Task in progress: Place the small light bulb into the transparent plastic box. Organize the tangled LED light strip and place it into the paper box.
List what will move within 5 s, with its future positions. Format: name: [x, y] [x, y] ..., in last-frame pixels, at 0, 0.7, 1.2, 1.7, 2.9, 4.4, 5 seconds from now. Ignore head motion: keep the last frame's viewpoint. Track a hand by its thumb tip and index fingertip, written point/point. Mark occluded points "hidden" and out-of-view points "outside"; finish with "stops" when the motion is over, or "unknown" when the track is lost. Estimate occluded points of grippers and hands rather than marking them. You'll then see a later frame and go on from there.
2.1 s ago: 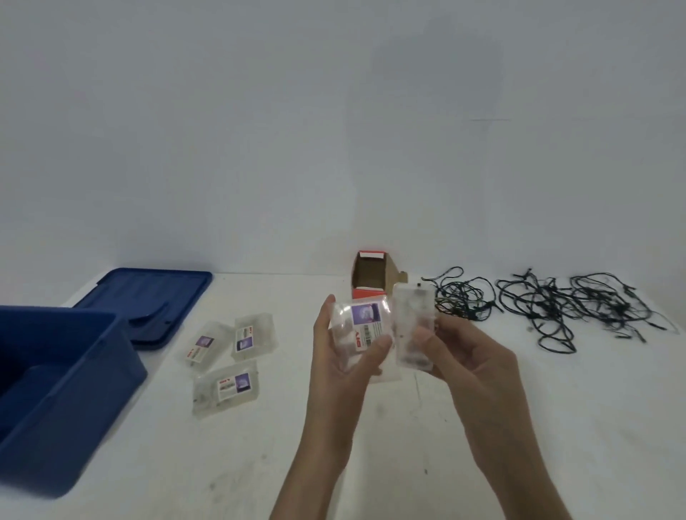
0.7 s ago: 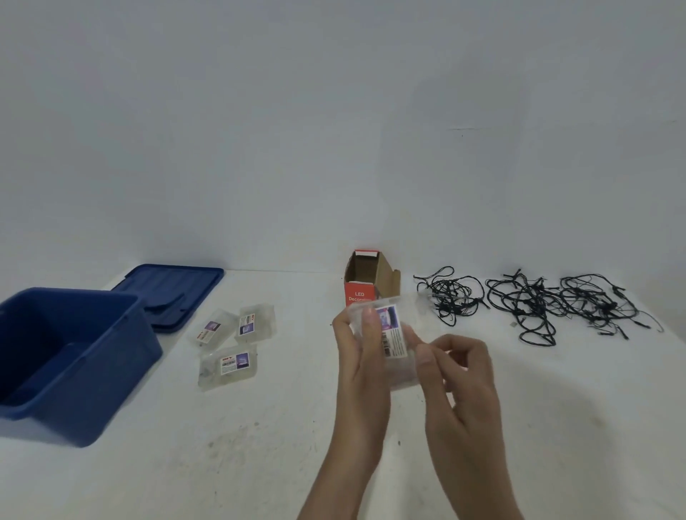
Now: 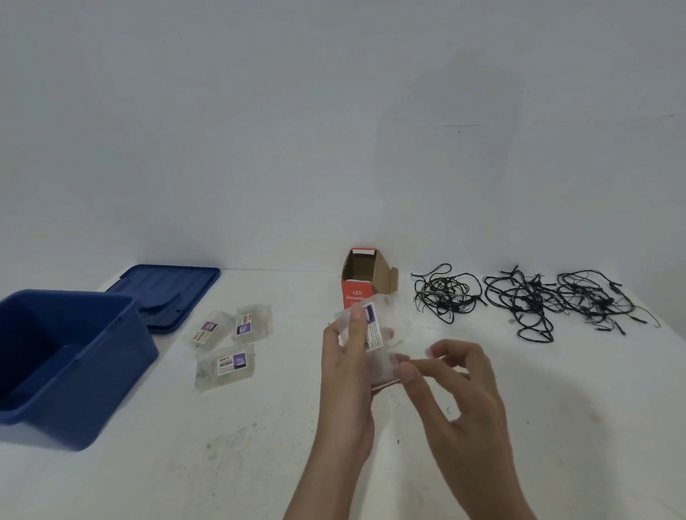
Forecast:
clear plastic pouch with purple label: [372, 339] [386, 347] [391, 340] [388, 337] [400, 355] [240, 284] [240, 291]
small translucent light case: [382, 367] [388, 377] hidden hidden [426, 357] hidden hidden
left hand: [363, 305]/[374, 303] [382, 312]/[374, 308] [387, 300]/[382, 307] [384, 297]/[371, 301] [407, 389]/[391, 316] [241, 295]/[245, 272] [379, 276]/[383, 267]
right hand: [407, 367]/[394, 352] [428, 354]/[425, 334] [440, 343]/[432, 325] [431, 347]/[426, 337] [417, 397]/[422, 298] [258, 291]/[256, 278] [425, 298]/[447, 283]

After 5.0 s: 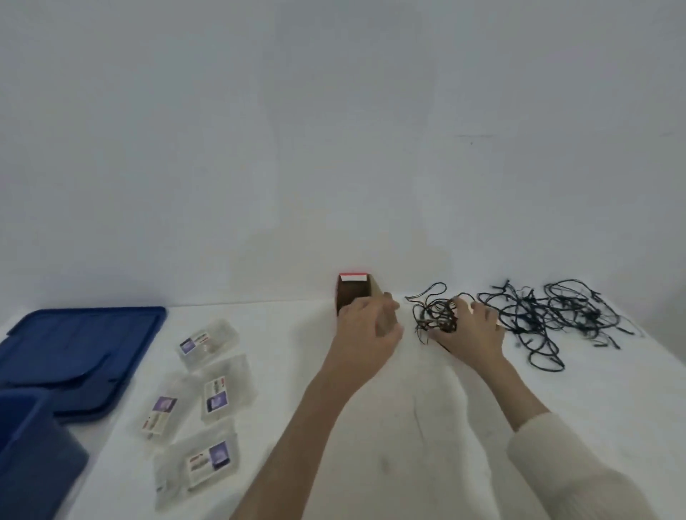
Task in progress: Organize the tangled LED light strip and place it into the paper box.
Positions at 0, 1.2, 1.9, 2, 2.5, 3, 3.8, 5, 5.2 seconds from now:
black LED light string: [436, 313] [582, 288] outside [629, 328] [614, 259] [535, 131] outside [481, 434] [462, 427]
left hand: [400, 324]/[401, 309] outside/[685, 83] outside outside outside outside outside [520, 358]/[524, 338] [459, 423]/[434, 375]
right hand: [434, 330]/[453, 309] outside outside outside outside [640, 145]/[655, 180] outside [511, 365]/[489, 347] [511, 351]/[508, 368]

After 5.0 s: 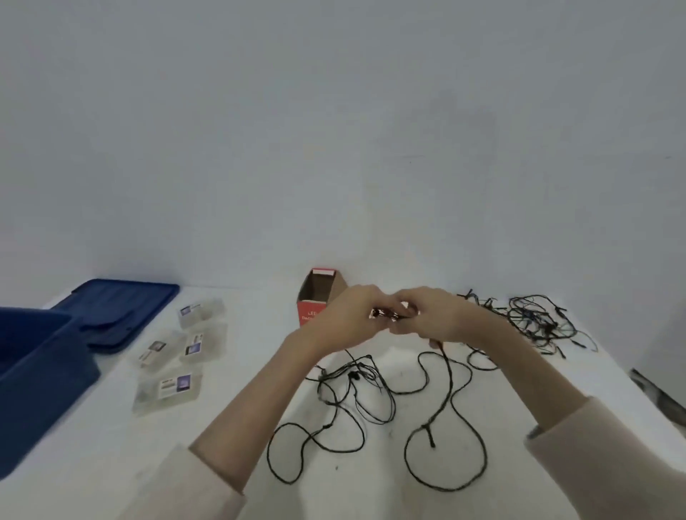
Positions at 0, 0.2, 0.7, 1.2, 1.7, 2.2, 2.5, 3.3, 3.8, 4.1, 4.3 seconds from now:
black LED light string: [375, 391] [377, 395] [361, 359] [388, 315] [388, 295] [381, 323] [405, 291] [385, 312] [409, 305] [398, 313] [382, 313]
left hand: [396, 322]/[407, 310] [365, 384]/[359, 349] [369, 236]/[358, 255] [385, 186]/[390, 205] [347, 199]/[358, 222] [376, 154]/[375, 189] [362, 222]/[346, 242] [348, 190]/[346, 212] [332, 210]/[331, 228] [367, 172]/[369, 195] [374, 164]/[385, 181]
right hand: [389, 327]/[382, 316] [409, 326]/[404, 339] [424, 201]/[421, 209] [440, 163]/[433, 174] [464, 159]/[459, 169] [426, 150]/[428, 158] [490, 91]/[491, 98] [489, 123]/[485, 133] [485, 134]/[484, 141] [439, 148]/[430, 161] [394, 165]/[386, 175]

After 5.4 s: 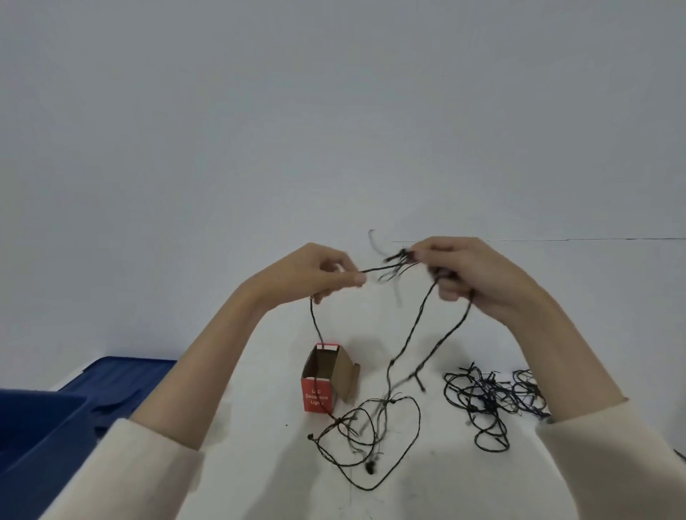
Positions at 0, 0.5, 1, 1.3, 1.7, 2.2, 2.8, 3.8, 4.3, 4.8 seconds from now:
black LED light string: [384, 397] [395, 383] [411, 367] [380, 355] [378, 419] [360, 430] [352, 424] [334, 387] [369, 424] [392, 426]
left hand: [367, 276]/[359, 287] [397, 233]/[392, 245] [354, 230]/[361, 246] [349, 206]/[361, 211] [396, 218]/[411, 229] [281, 241]/[289, 249] [366, 292]/[370, 309] [335, 289]/[337, 305] [368, 306]/[362, 319] [405, 364]/[404, 380]
right hand: [415, 254]/[409, 263] [395, 254]/[387, 262] [434, 248]/[428, 256] [429, 236]/[420, 245] [393, 262]/[407, 224] [439, 274]/[434, 290] [444, 228]/[432, 247] [445, 284]/[442, 287] [421, 262]/[422, 276] [408, 370]/[407, 333]

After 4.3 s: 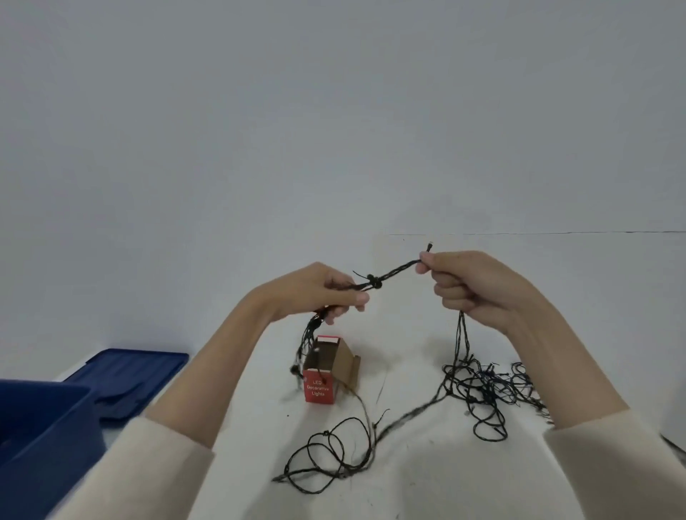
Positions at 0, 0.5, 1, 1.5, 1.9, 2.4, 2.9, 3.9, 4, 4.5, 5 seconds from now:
black LED light string: [370, 413] [393, 415] [385, 440] [421, 442] [445, 422] [428, 447] [436, 437] [453, 462] [434, 461] [455, 459] [474, 462]
left hand: [369, 297]/[363, 310] [405, 355]/[404, 370] [412, 402]/[421, 400] [395, 392]/[400, 389] [352, 369]/[342, 384] [414, 340]/[396, 350] [417, 331]/[406, 344] [391, 334]/[388, 348] [415, 331]/[407, 345] [404, 326]/[399, 337] [327, 343]/[325, 363]
right hand: [422, 253]/[423, 268] [409, 360]/[407, 324] [415, 419]/[418, 422] [457, 398]/[451, 388] [512, 340]/[513, 331] [447, 353]/[452, 351] [431, 346]/[431, 345] [422, 355]/[424, 351] [399, 360]/[400, 358] [415, 350]/[416, 347] [487, 338]/[489, 344]

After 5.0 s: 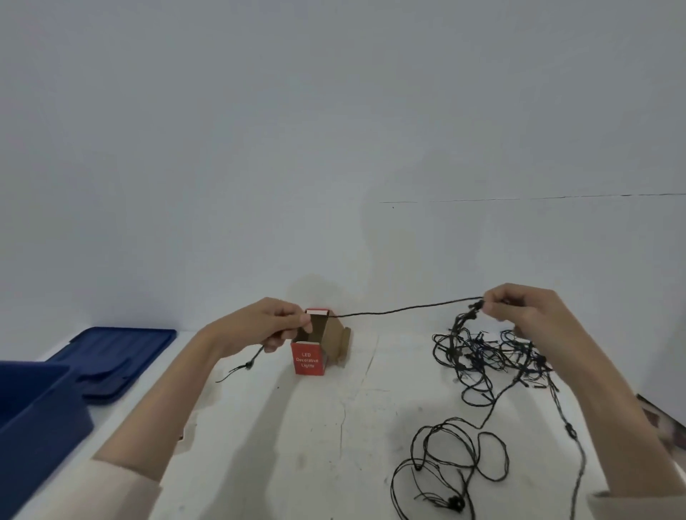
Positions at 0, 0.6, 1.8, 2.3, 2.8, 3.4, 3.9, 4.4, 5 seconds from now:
black LED light string: [461, 429] [419, 426] [382, 213] [360, 165] [410, 164] [394, 244] [406, 249] [395, 222] [368, 287]
left hand: [311, 316]/[311, 336] [403, 276]/[388, 306] [343, 115]/[360, 149] [350, 179]/[367, 184] [282, 311]/[292, 309] [378, 145]/[405, 164] [421, 202]/[419, 214] [255, 319]/[249, 336] [336, 142]/[351, 160]
right hand: [477, 306]/[479, 312] [363, 341]/[374, 285] outside/[326, 46] outside outside [343, 74]/[350, 99] [360, 11]/[365, 62] [460, 33]/[486, 66] [387, 110]/[375, 113]

